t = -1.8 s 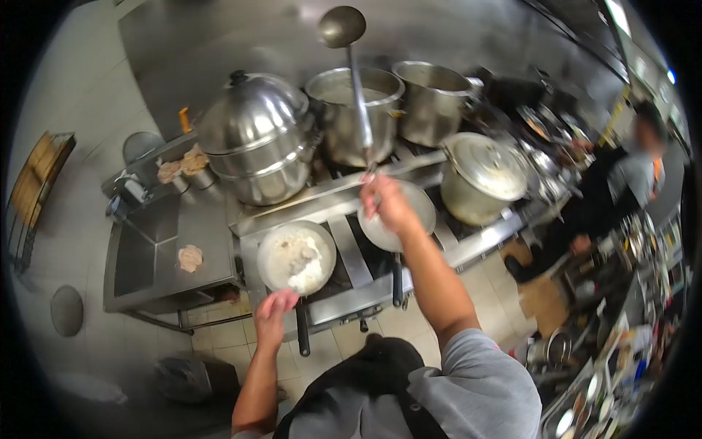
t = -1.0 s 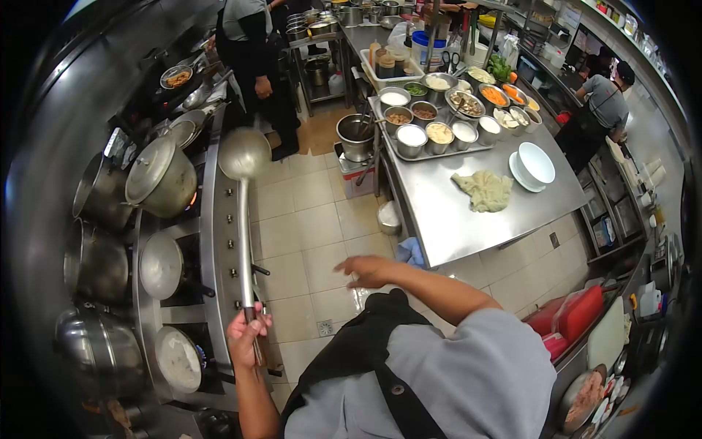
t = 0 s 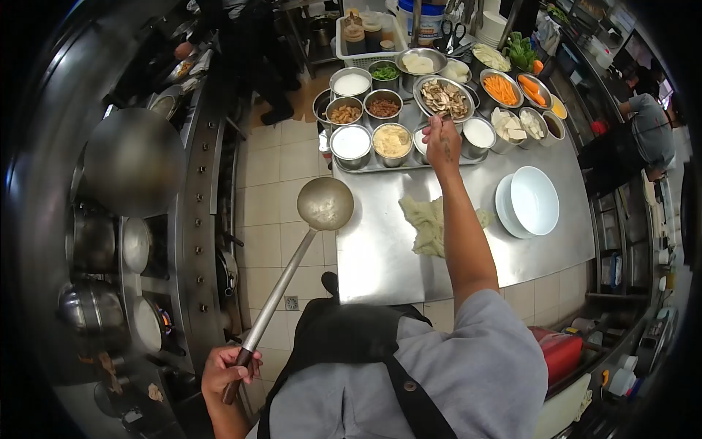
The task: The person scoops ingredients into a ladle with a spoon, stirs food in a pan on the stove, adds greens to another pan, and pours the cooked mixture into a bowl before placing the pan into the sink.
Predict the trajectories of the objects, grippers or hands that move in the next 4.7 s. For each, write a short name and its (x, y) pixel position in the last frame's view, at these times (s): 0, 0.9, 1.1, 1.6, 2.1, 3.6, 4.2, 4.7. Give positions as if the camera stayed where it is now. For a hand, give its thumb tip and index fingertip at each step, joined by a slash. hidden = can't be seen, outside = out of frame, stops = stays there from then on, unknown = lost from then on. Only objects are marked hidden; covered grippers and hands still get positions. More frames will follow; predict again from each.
long metal ladle with wooden handle: (294, 263) (319, 246) (325, 244) (331, 239) (333, 238) (281, 249) (284, 243) (288, 249)
small metal spoon: hidden (433, 140) (409, 165) (456, 141) (456, 142) (372, 133) (400, 131) (446, 141)
left hand: (244, 372)/(257, 357) (250, 341)/(264, 326) (255, 336)/(270, 321) (255, 334)/(269, 321) (257, 333)/(272, 318) (237, 342)/(250, 328) stops
right hand: (436, 117)/(430, 122) (457, 133)/(447, 136) (442, 149)/(434, 151) (476, 137)/(469, 139) (483, 142)/(474, 143) (393, 121)/(388, 125) (422, 124)/(415, 128) (474, 140)/(466, 140)

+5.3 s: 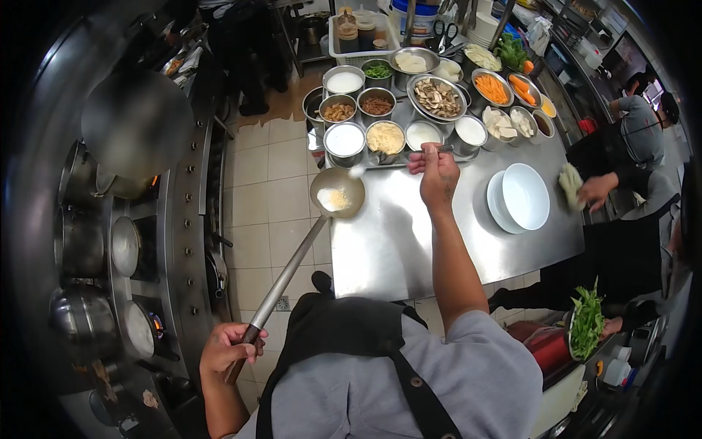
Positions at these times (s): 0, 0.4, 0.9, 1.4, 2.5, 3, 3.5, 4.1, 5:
long metal ladle with wooden handle: (303, 250) (307, 261) (283, 278) (192, 284) (118, 318) (126, 316) (118, 323) (124, 335) (125, 336)
small metal spoon: (389, 166) (426, 132) (429, 138) hidden hidden hidden hidden hidden hidden
left hand: (253, 351)/(264, 337) (265, 364)/(275, 350) (258, 381)/(266, 365) (188, 374)/(197, 361) (143, 331)/(139, 333) (163, 343)/(169, 345) (164, 348)/(168, 351) (161, 346)/(165, 350) (160, 364)/(164, 363)
right hand: (430, 147)/(422, 148) (444, 126)/(438, 128) (442, 112)/(441, 121) (437, 106)/(454, 116) (142, 307)/(140, 307) (140, 298)/(140, 298) (132, 311)/(133, 310) (128, 313)/(131, 318) (130, 320)/(134, 322)

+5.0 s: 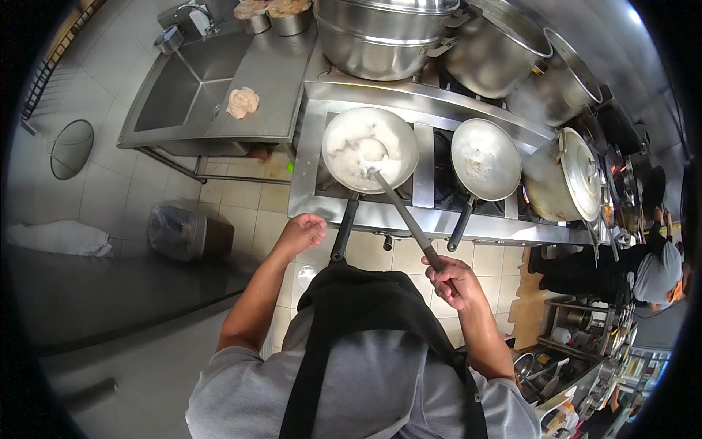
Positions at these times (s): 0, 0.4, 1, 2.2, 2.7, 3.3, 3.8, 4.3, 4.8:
long metal ladle with wooden handle: (395, 199) (410, 182) (407, 238) (574, 335) (578, 374) (582, 382) (582, 346) (548, 275) (417, 186)
squeeze bottle of dark sauce: hidden hidden hidden (564, 422) (584, 403) (584, 399) (563, 419) hidden hidden
left hand: (323, 224)/(322, 224) (334, 214)/(336, 215) (385, 264)/(387, 252) (552, 350)/(551, 348) (568, 376)/(565, 375) (573, 384)/(568, 384) (562, 361)/(557, 359) (523, 324)/(517, 316) (421, 249)/(426, 243)
right hand: (440, 277)/(427, 262) (428, 278)/(426, 267) (411, 298)/(414, 285) (556, 415)/(553, 425) (572, 385)/(577, 381) (567, 395)/(578, 393) (557, 412)/(557, 424) (579, 375)/(573, 388) (413, 264)/(408, 255)

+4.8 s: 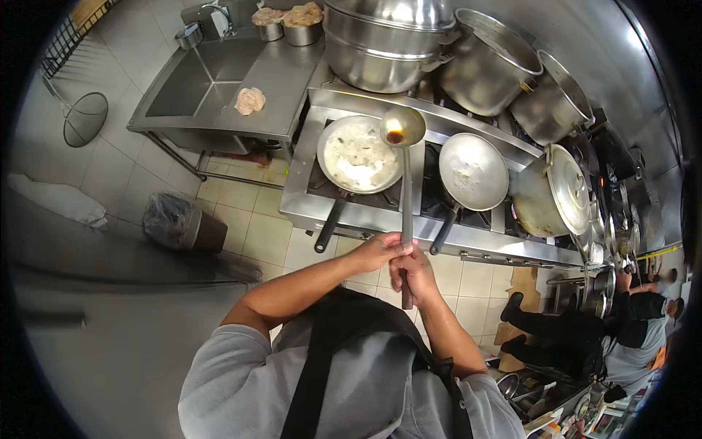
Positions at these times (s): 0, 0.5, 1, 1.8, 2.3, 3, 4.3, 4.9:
long metal ladle with wooden handle: (407, 187) (374, 189) (391, 178) (384, 181) (381, 192) (393, 171) (384, 195) (395, 168)
left hand: (406, 248)/(412, 244) (335, 235)/(332, 237) (333, 236)/(325, 236) (303, 242)/(302, 237) (300, 248)/(299, 242) (306, 247)/(305, 241) (304, 244)/(305, 238) (304, 239)/(303, 234)
right hand: (398, 261)/(393, 253) (384, 249)/(382, 240) (407, 248)/(408, 241) (402, 250)/(398, 241) (400, 253)/(395, 246) (412, 241)/(416, 235) (406, 254)/(401, 247) (410, 259)/(413, 253)

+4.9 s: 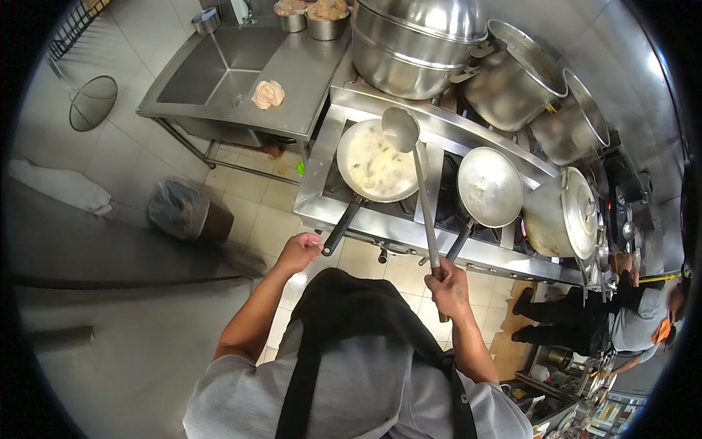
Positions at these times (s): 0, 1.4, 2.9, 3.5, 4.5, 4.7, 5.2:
long metal ladle with wooden handle: (421, 187) (420, 213) (406, 200) (409, 192) (422, 183) (419, 180) (395, 197)
left hand: (322, 248)/(320, 242) (369, 198)/(379, 173) (317, 238)/(318, 234) (344, 245)/(333, 241) stops
right hand: (429, 278)/(431, 272) (441, 307)/(437, 292) (407, 273)/(410, 273) (438, 258)/(440, 247) (450, 257)/(457, 242) (440, 245)/(443, 237) (427, 269)/(432, 266)

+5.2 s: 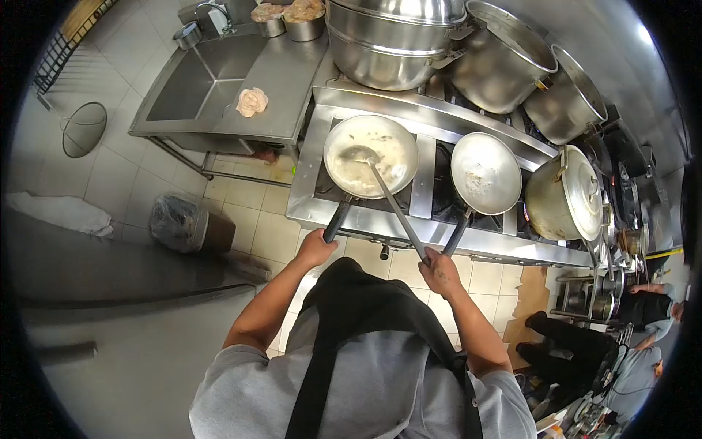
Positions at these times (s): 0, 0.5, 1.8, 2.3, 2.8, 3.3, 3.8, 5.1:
long metal ladle with wooden handle: (386, 192) (403, 181) (368, 194) stops
empty frying pan with black handle: (486, 173) (486, 173) (486, 173) (486, 173) (486, 173) (487, 174) (521, 185) outside
left hand: (337, 243)/(327, 242) (335, 253)/(326, 249) (318, 279)/(323, 274) (395, 354)/(397, 349) (447, 336)/(449, 329) (464, 241)/(457, 246) (513, 262)/(511, 261) (269, 77)/(279, 78)
right hand: (423, 265)/(427, 261) (413, 267)/(417, 262) (428, 375)/(428, 370) outside outside (478, 412)/(482, 413) (525, 349)/(530, 344) (510, 305)/(515, 297)

